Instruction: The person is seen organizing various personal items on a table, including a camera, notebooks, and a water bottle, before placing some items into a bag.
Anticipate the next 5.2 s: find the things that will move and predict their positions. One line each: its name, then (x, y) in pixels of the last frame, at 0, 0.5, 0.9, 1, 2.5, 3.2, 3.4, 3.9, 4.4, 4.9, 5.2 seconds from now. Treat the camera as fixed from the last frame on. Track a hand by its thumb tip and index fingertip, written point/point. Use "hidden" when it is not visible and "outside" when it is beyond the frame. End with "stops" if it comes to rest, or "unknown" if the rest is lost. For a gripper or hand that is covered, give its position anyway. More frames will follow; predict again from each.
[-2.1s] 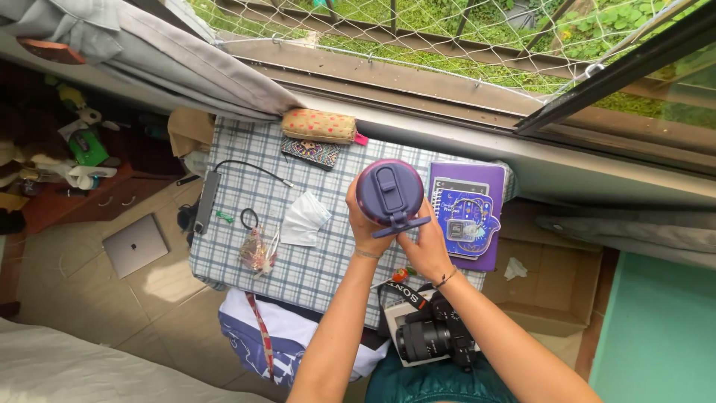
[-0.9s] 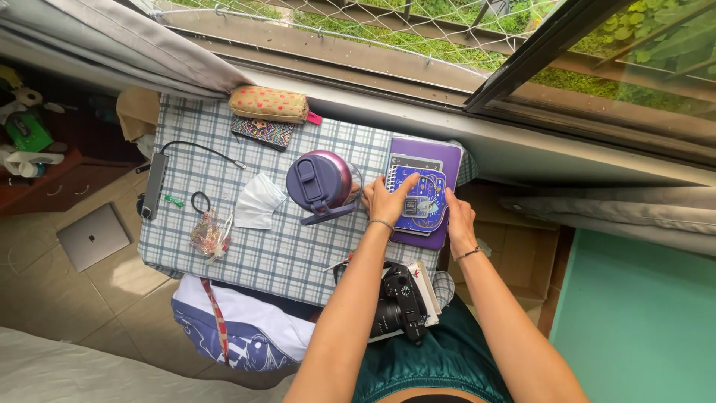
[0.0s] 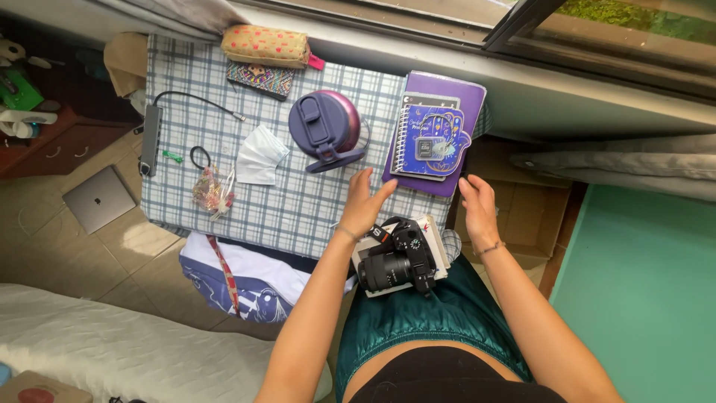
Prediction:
black Sony camera with strap: (401, 261) (408, 255) (412, 251) (414, 251) (403, 247) (402, 260) (415, 273) (445, 285) (435, 296) (393, 304) (390, 305)
left hand: (393, 185)/(370, 168) (403, 304)/(388, 251) (406, 293)/(402, 262) (408, 294)/(404, 262) (386, 229)/(381, 228) (379, 254)/(378, 255) (352, 279)/(358, 284) (304, 262)/(301, 248) (194, 342)/(201, 320) outside outside
right hand: (464, 182)/(470, 177) (414, 272)/(430, 240) (420, 281)/(437, 245) (425, 283)/(438, 247) (357, 317)/(358, 286) (376, 312)/(367, 290) (383, 331)/(372, 309) (393, 349)/(386, 337) (396, 325)/(399, 302) (386, 300)/(378, 273) (380, 294)/(372, 275)

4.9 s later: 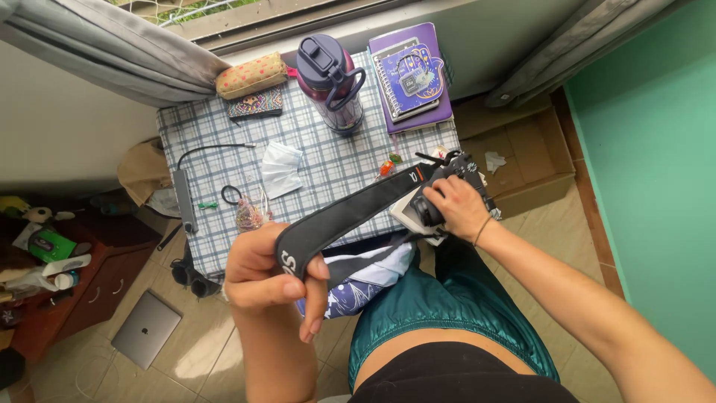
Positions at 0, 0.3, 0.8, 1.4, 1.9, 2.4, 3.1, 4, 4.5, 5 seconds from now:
black Sony camera with strap: (452, 190) (455, 193) (465, 202) (464, 196) (453, 202) (460, 213) (486, 214) (441, 227) (443, 217) (526, 197)
left hand: (289, 288)/(314, 271) (315, 253)/(336, 243) (444, 270)/(457, 266) (446, 201)/(462, 199) (423, 189)/(454, 143) (432, 212)/(446, 193) (450, 261)/(494, 252) (463, 205)/(498, 150) (504, 284)/(539, 276) (515, 296)/(546, 294)
right hand: (446, 215)/(426, 192) (438, 212)/(422, 193) (438, 160)/(433, 148) (472, 173)/(475, 152) (513, 198)/(519, 199) (539, 230)/(550, 223) (597, 279)/(583, 255) (449, 237)/(476, 201) (430, 188)/(470, 152) (458, 178)/(481, 153)

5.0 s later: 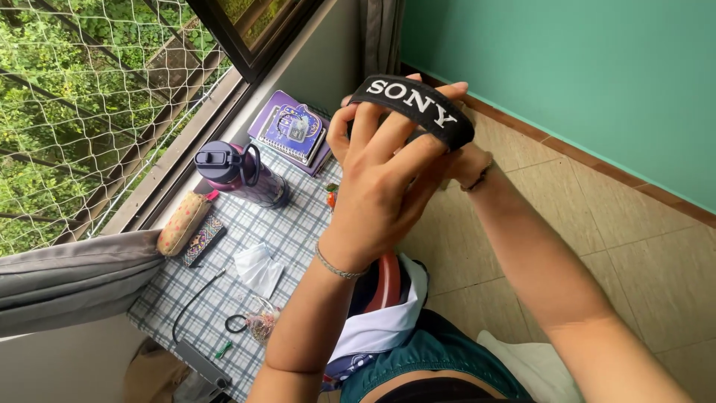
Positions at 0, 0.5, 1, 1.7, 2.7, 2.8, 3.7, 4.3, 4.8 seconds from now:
black Sony camera with strap: (412, 112) (389, 188) (396, 196) (488, 237) (511, 371) (517, 389) outside outside outside
navy, white and purple jacket: (378, 328) (378, 328) (378, 328) (378, 328) (402, 352) (402, 363) (383, 325) (371, 299) (468, 373)
left hand: (446, 156)/(453, 135) (350, 153)/(341, 151) (375, 182)/(368, 179) (466, 239)/(452, 216) (375, 370)/(376, 363) (377, 380)/(376, 371) (336, 293)/(331, 294) (349, 301)/(342, 289) outside
right hand: (375, 146)/(375, 121) (411, 162)/(411, 153) (417, 177)/(413, 187) (501, 245)/(511, 225) (540, 402)/(515, 374) outside/(529, 392) outside outside outside

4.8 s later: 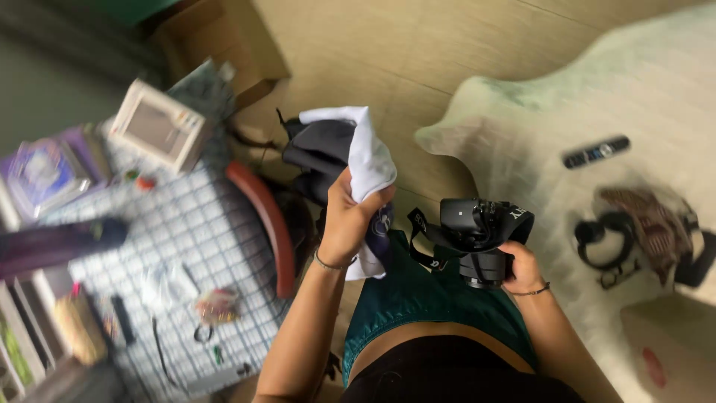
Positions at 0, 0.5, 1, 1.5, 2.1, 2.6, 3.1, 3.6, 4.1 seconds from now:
black Sony camera with strap: (479, 238) (617, 296) (696, 303) outside outside (685, 155) (659, 163) stops
navy, white and purple jacket: (347, 174) (534, 149) (570, 117) (557, 125) stops
left hand: (390, 191)/(385, 174) outside outside outside outside (694, 169)/(697, 141) (708, 155)/(709, 133) outside (672, 256)/(671, 248)
right hand: (502, 241)/(487, 231) (659, 309)/(635, 290) outside outside outside (702, 156)/(707, 162) (679, 174)/(698, 176) outside (686, 249)/(682, 241)

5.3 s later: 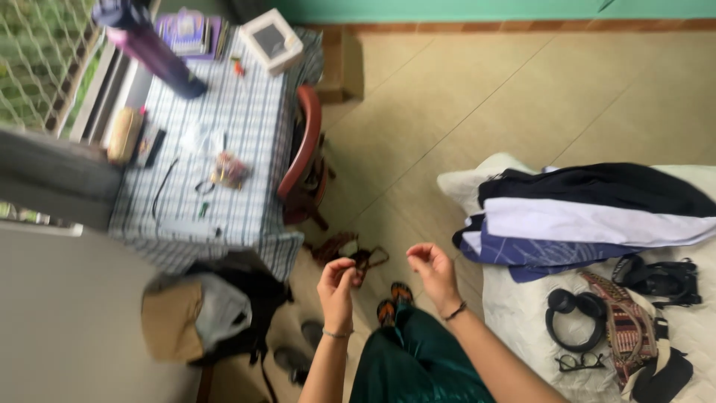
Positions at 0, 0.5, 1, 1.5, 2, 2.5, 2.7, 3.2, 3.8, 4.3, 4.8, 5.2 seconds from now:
red patterned fabric bag: (341, 251) (341, 251) (341, 251) (330, 247) (353, 241) (454, 270) (465, 291) (541, 355) (684, 396) outside outside outside
left hand: (351, 268)/(352, 263) (320, 256)/(320, 253) (336, 267)/(337, 266) (330, 278)/(330, 276) (360, 254)/(349, 231) (433, 279)/(448, 274) (467, 292)/(481, 297) (558, 337)/(558, 340) (701, 366)/(691, 369) outside outside/(699, 326) outside
right hand: (411, 258)/(411, 252) (377, 240)/(377, 236) (357, 257)/(358, 253) (343, 254)/(342, 260) (363, 251)/(364, 261) (463, 297)/(450, 296) (498, 335)/(500, 316) (575, 400)/(595, 394) outside outside outside outside

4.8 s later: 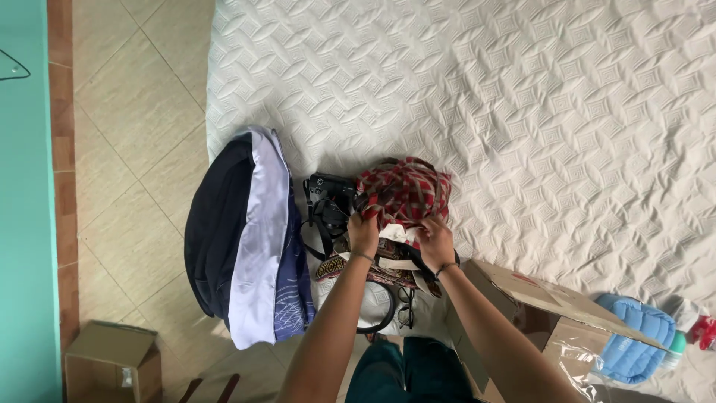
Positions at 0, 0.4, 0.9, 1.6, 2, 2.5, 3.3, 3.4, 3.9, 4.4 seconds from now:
red patterned fabric bag: (403, 196) (394, 209) (364, 342) hidden hidden hidden hidden hidden hidden hidden
left hand: (375, 206)/(373, 221) (373, 232)/(354, 215) (302, 361)/(292, 347) outside outside outside outside outside outside outside
right hand: (419, 226)/(419, 222) (415, 239)/(413, 232) (330, 367)/(324, 360) outside outside outside outside outside outside outside

